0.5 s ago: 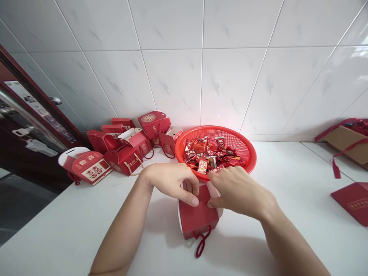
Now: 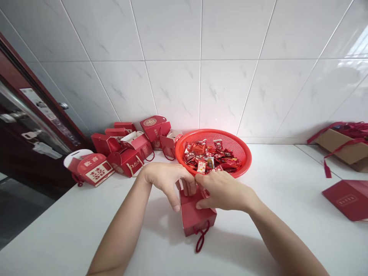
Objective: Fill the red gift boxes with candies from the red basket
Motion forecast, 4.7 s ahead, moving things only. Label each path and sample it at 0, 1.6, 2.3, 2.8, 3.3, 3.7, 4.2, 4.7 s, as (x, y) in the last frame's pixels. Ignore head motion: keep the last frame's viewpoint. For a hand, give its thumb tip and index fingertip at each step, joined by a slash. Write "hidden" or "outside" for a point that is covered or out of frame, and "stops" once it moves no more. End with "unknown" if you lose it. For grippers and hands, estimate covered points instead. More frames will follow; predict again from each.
red gift box with candies and cord handles: (197, 209) (323, 199) (333, 200) stops
empty red gift box with double-happiness print: (91, 169) (91, 169) (91, 169) (94, 173) (98, 179) (209, 203) (215, 207) (217, 205)
left hand: (180, 216)/(194, 198) (209, 200)/(203, 198) (188, 183)/(184, 182) unknown
right hand: (201, 205)/(203, 196) (323, 189)/(329, 179) (260, 191)/(257, 180) (234, 210)/(227, 206) (233, 211)/(226, 208) (240, 208)/(232, 200) (216, 202)/(213, 207) (237, 210)/(240, 203)

